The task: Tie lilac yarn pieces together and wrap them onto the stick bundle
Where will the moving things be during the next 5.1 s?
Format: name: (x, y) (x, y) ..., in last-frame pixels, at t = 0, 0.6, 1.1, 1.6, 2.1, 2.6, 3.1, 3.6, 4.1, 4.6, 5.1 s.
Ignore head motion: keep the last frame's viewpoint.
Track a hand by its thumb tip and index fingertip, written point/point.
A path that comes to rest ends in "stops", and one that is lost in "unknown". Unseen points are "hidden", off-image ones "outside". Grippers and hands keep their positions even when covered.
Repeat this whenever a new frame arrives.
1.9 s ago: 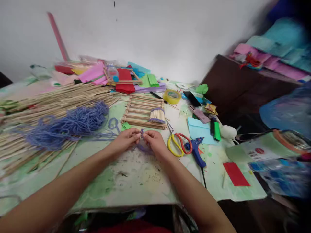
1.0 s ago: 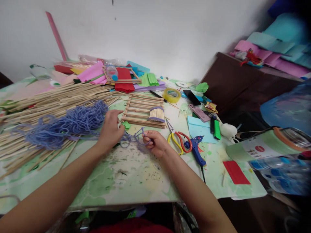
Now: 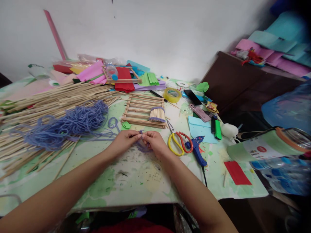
knotted lilac yarn strands: (141, 140) (139, 139) (134, 137) (139, 142) (140, 140) (144, 139) (143, 139) (142, 139) (141, 139) (145, 137) (143, 137)
left hand: (143, 136)/(145, 141) (138, 135)/(139, 137) (138, 131)/(134, 132) (142, 137)/(140, 139) (142, 136)/(139, 140) (141, 138)/(141, 140) (142, 135)/(144, 135) (141, 134)/(142, 131) (140, 137)/(138, 138) (136, 128)/(135, 133) (143, 135)/(145, 133)
right hand: (141, 135)/(144, 140) (142, 136)/(142, 141) (132, 148)/(135, 149) (142, 137)/(142, 136) (142, 138)/(143, 143) (149, 132)/(146, 136) (147, 130)/(148, 135) (143, 133)/(145, 138) (143, 133)/(143, 137) (153, 126)/(154, 130) (144, 132)/(145, 136)

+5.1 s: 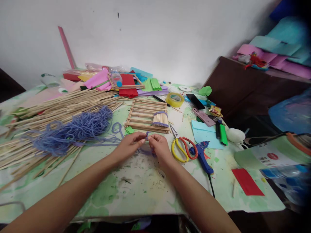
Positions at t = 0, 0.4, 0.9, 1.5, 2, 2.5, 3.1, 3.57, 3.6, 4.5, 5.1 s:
knotted lilac yarn strands: (146, 142) (143, 145) (143, 144) (135, 142) (141, 143) (139, 144) (142, 144) (143, 144) (143, 144) (146, 144) (146, 143)
left hand: (146, 140)/(148, 138) (146, 139)/(143, 139) (145, 141)/(145, 143) (139, 133)/(139, 137) (144, 137)/(141, 139) (144, 138)/(139, 144) (145, 140)/(141, 146) (144, 143)/(142, 147) (144, 143)/(142, 147) (144, 142)/(145, 144) (144, 141)/(147, 141)
right hand: (148, 137)/(148, 142) (145, 139)/(145, 144) (146, 140)/(145, 145) (144, 144)/(144, 148) (145, 141)/(146, 139) (148, 138)/(149, 144) (146, 139)/(144, 140) (145, 141)/(145, 145) (145, 141)/(144, 146) (151, 138)/(149, 141) (149, 138)/(151, 140)

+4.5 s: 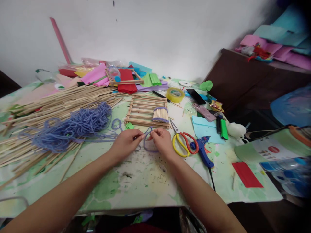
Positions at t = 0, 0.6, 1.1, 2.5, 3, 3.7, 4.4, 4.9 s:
knotted lilac yarn strands: (146, 139) (147, 138) (145, 139) (137, 138) (145, 144) (142, 140) (137, 135) (140, 138)
left hand: (144, 137)/(145, 139) (145, 137)/(147, 136) (146, 135)/(149, 134) (141, 131)/(139, 133) (148, 141)/(145, 145) (145, 134)/(144, 136) (141, 128)/(139, 131) (144, 132)/(143, 135)
right hand: (151, 133)/(150, 137) (149, 133)/(151, 136) (145, 137)/(147, 141) (141, 146)/(141, 150) (147, 135)/(147, 138) (147, 134)/(149, 127) (139, 151)/(140, 152) (149, 132)/(150, 137)

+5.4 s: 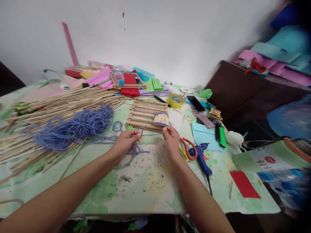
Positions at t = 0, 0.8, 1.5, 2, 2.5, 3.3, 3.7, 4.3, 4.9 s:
knotted lilac yarn strands: (139, 140) (143, 143) (149, 138) (149, 138) (146, 143) (141, 145) (144, 145) stops
left hand: (142, 133)/(141, 137) (145, 140)/(145, 143) (146, 143)/(145, 144) (148, 150)/(147, 151) (145, 140)/(146, 140) (142, 134)/(140, 134) (141, 135)/(141, 135) (135, 131)/(132, 122) (147, 138)/(148, 142)
right hand: (163, 129)/(162, 132) (146, 141)/(144, 146) (152, 137)/(149, 140) (152, 136)/(151, 140) (149, 139)/(150, 141) (147, 142)/(148, 144) (149, 140)/(149, 142) (149, 139)/(150, 142) (146, 139)/(147, 144)

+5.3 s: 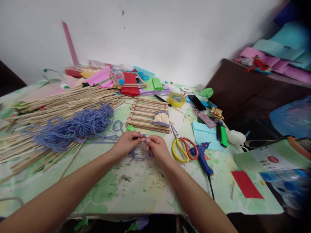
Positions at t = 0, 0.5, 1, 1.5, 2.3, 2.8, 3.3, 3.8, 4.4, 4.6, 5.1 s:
knotted lilac yarn strands: (143, 145) (139, 141) (139, 142) (142, 141) (143, 146) (144, 146) (145, 143) (145, 144) (152, 141) (155, 143) (148, 144)
left hand: (146, 140)/(146, 142) (143, 135)/(141, 139) (145, 134)/(141, 137) (145, 137)/(141, 140) (146, 143)/(142, 147) (147, 141)/(144, 145) (146, 141)/(142, 146) (146, 140)/(144, 145) (151, 149)/(147, 155) (153, 155)/(150, 160) (145, 139)/(148, 136)
right hand: (146, 140)/(147, 145) (148, 139)/(147, 143) (146, 140)/(147, 133) (159, 131)/(161, 126) (146, 137)/(148, 143) (149, 136)/(149, 142) (147, 143)/(147, 146) (146, 145)/(148, 148) (153, 138)/(152, 141) (160, 134)/(161, 136) (147, 142)/(150, 147)

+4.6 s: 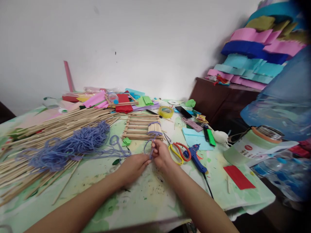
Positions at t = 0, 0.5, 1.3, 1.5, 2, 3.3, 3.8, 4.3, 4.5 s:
knotted lilac yarn strands: (151, 150) (144, 151) (144, 150) (143, 150) (141, 150) (144, 152) (143, 152) (148, 149) (150, 150)
left hand: (149, 161)/(147, 167) (141, 146)/(144, 144) (144, 148)/(143, 149) (143, 149)/(143, 151) (140, 149)/(141, 152) (143, 152)/(142, 157) (142, 151)/(141, 155) (142, 150)/(141, 153) (148, 161)/(146, 165)
right hand: (154, 140)/(155, 142) (143, 148)/(146, 153) (144, 149)/(147, 152) (142, 150)/(144, 153) (144, 150)/(144, 155) (144, 147)/(147, 153) (142, 152)/(145, 155) (149, 145)/(149, 149) (151, 142)/(152, 145)

